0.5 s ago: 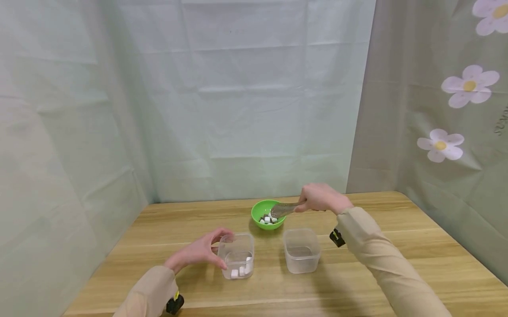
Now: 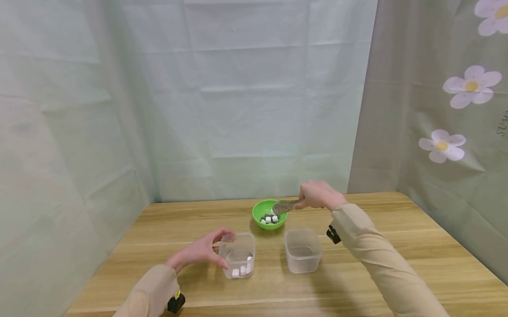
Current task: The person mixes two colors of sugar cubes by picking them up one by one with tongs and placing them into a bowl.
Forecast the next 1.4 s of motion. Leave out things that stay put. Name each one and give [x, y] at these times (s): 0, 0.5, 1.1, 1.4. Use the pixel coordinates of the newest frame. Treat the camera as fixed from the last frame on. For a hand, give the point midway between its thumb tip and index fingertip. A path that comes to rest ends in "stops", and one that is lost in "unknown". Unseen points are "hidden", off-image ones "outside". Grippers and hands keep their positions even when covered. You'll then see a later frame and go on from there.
metal tongs: [286, 207] [285, 202] [272, 207] [260, 217]
right hand: [291, 211] [293, 205] [281, 211] [269, 220]

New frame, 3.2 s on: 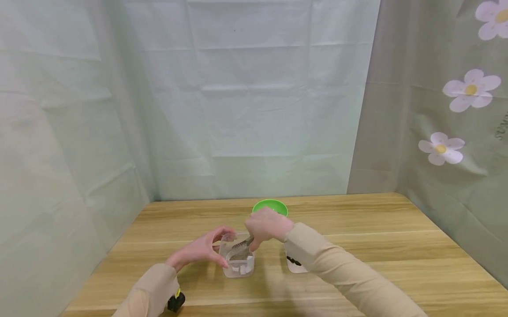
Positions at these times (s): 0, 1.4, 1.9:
metal tongs: [240, 248] [249, 240] [254, 235]
right hand: [247, 246] [259, 237] [265, 235]

